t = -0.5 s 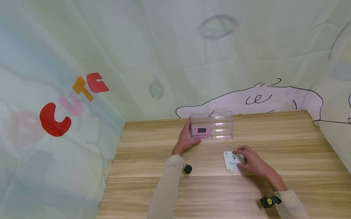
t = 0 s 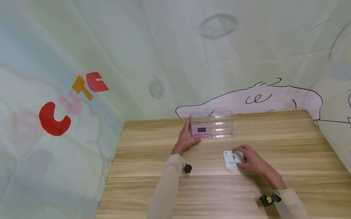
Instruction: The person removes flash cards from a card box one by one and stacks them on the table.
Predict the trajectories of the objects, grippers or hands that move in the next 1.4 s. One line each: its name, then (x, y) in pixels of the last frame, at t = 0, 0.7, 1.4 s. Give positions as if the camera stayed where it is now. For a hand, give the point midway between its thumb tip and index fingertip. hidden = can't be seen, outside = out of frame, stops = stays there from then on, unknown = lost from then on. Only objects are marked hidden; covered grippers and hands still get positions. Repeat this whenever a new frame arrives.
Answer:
right hand: (227, 156) (223, 145) (205, 134)

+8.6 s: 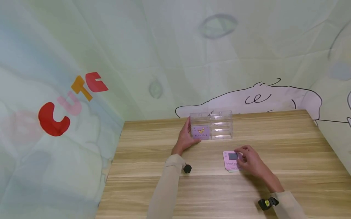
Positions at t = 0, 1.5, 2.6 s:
right hand: (228, 155) (216, 138) (199, 133)

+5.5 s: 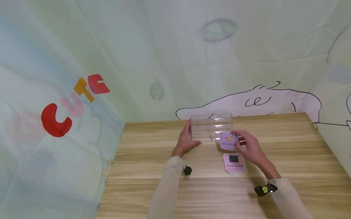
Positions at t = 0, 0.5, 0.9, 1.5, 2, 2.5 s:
purple sandals flash card: (229, 141) (235, 154) (233, 160) (233, 162) stops
right hand: (226, 137) (232, 148) (230, 154) (228, 157) stops

